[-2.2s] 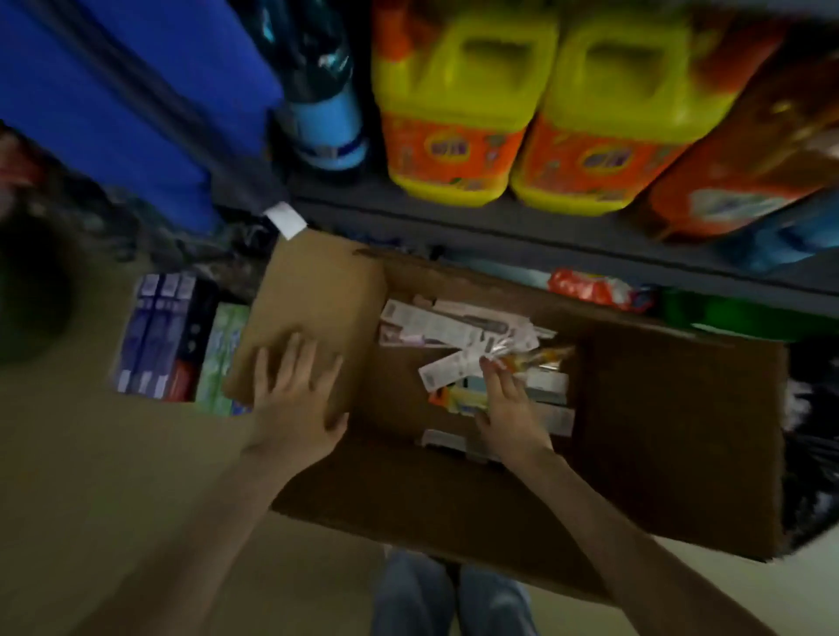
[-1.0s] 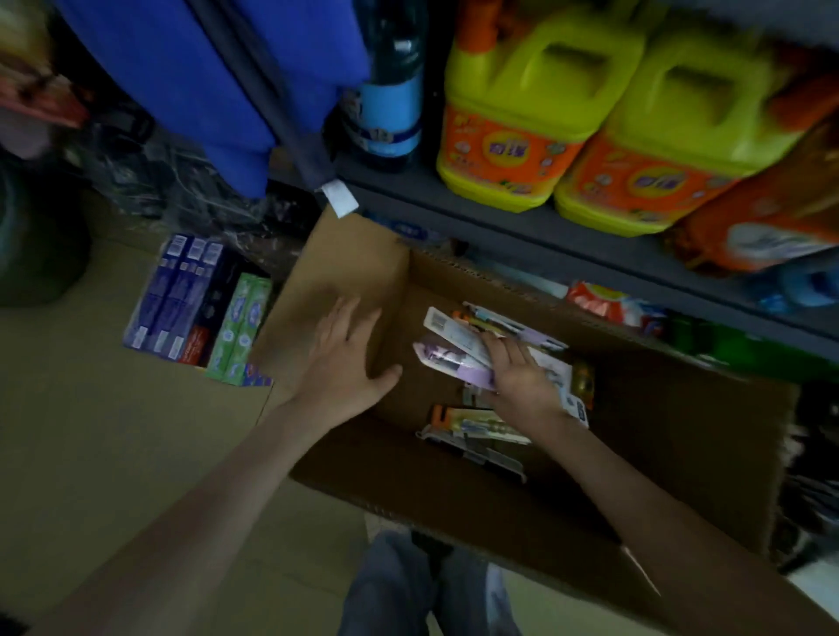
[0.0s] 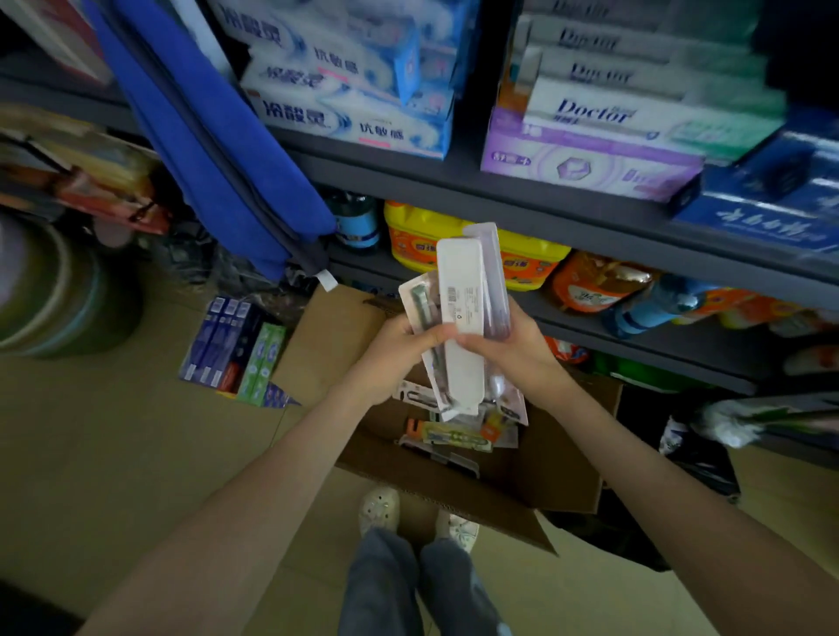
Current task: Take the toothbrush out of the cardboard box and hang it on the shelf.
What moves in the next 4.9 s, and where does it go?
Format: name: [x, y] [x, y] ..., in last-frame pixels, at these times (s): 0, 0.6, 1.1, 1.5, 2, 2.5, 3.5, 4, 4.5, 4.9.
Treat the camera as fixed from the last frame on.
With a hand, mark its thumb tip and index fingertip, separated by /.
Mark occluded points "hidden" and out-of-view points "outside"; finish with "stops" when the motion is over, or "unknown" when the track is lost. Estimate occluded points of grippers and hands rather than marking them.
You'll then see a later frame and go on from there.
pink and teal toothbrush pack: [497, 319] [412, 196] outside outside outside hidden hidden hidden hidden hidden
purple toothbrush in clear case: [461, 321] [321, 168] [70, 6] [190, 19] outside outside hidden hidden hidden hidden
gray toothbrush in white pack: [426, 341] [238, 236] outside [66, 109] [143, 82] outside hidden hidden hidden hidden
left hand: [452, 329]/[461, 314] [327, 142]/[323, 97] outside outside unknown
right hand: [459, 340]/[468, 292] [301, 173]/[329, 48] outside outside unknown

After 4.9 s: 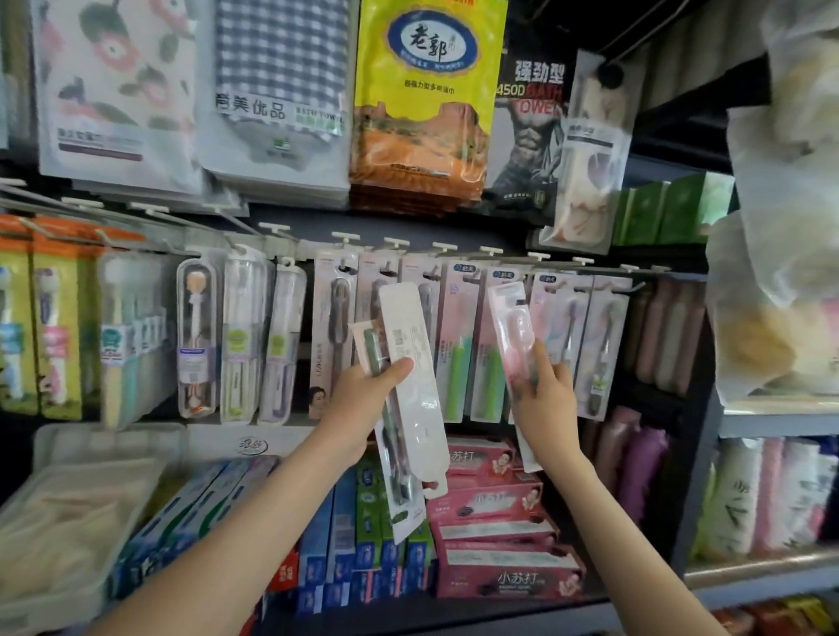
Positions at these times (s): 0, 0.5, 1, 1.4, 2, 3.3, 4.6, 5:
pink and teal toothbrush pack: [519, 367] [519, 354] [492, 347] stops
purple toothbrush in clear case: [416, 387] [428, 385] [406, 396] [385, 410] [259, 497] [161, 359] [168, 327] [168, 327]
gray toothbrush in white pack: [388, 430] [405, 430] [379, 440] [331, 409] [93, 532] outside [154, 433] [287, 419]
left hand: [408, 360]/[411, 351] [420, 361]/[423, 353] [401, 370]/[403, 358] [379, 420]/[378, 401] [186, 468]/[186, 470] [45, 311]/[51, 301] [65, 362]/outside [249, 411]/[256, 417]
right hand: [520, 378]/[537, 334] [523, 355]/[534, 319] [488, 355]/[516, 328] [399, 401]/[360, 458] [265, 484]/[258, 453] [144, 285]/[182, 288] [223, 430]/[217, 424] [326, 394]/[364, 344]

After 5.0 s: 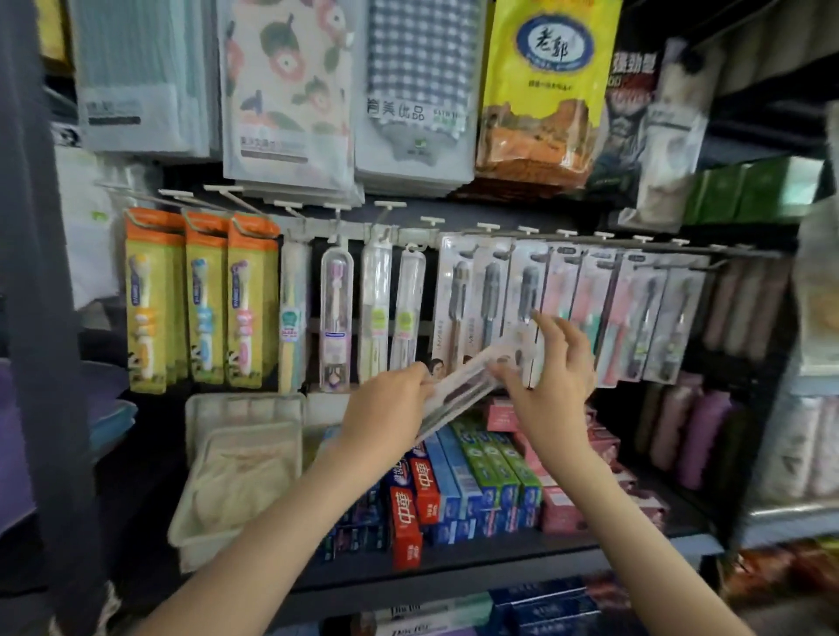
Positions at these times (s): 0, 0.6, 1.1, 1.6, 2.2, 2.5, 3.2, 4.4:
gray toothbrush in white pack: [475, 380] [483, 331] [471, 314] [449, 308] stops
left hand: [433, 376]/[429, 381] [442, 348]/[421, 288] [395, 360]/[401, 279] [394, 408]/[385, 331] outside outside outside outside
right hand: [495, 361]/[526, 319] [463, 332]/[481, 272] [453, 303]/[489, 264] [431, 356]/[471, 321] outside outside outside outside

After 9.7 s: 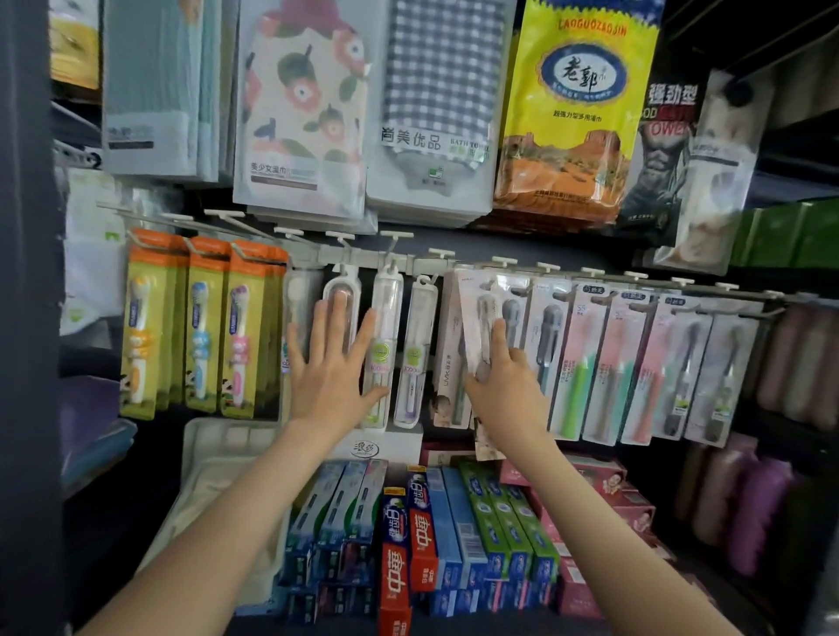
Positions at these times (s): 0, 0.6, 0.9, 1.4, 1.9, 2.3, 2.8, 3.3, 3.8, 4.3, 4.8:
second gray toothbrush in white pack: [485, 354] [467, 345] stops
clear toothbrush case with green label: hidden hidden hidden outside outside outside outside outside [362, 484] [451, 376] [436, 374]
left hand: [387, 391]/[363, 306] [381, 450]/[358, 376] outside outside outside outside outside outside [327, 436]/[331, 419] [373, 376]/[374, 299] [376, 380]/[375, 300]
right hand: [470, 370]/[501, 313] [429, 414]/[468, 366] outside outside outside outside outside outside [310, 466]/[359, 378] [405, 344]/[442, 270] [405, 343]/[439, 282]

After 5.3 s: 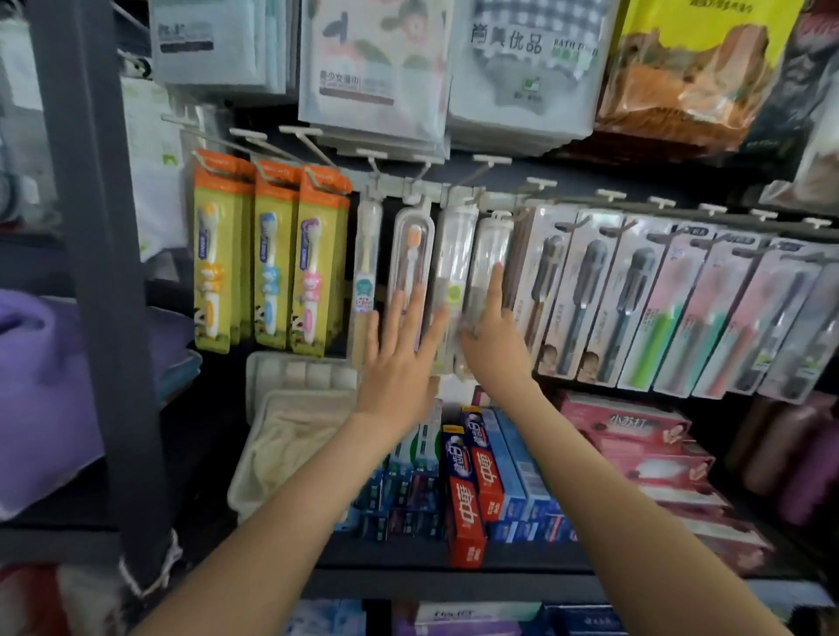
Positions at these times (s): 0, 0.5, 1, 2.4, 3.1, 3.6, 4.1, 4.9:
yellow pack with orange children's toothbrush: outside outside outside outside outside [320, 541] [198, 286] [124, 221]
yellow children's toothbrush pack: outside outside outside outside outside [405, 536] [339, 379] [307, 278]
left hand: [425, 381]/[435, 299] outside outside outside outside [289, 616]/[299, 612] [199, 403]/[198, 392] [146, 338]/[142, 333]
right hand: [466, 325]/[498, 266] outside outside outside outside [395, 578]/[404, 533] [313, 376]/[344, 335] [291, 248]/[320, 241]

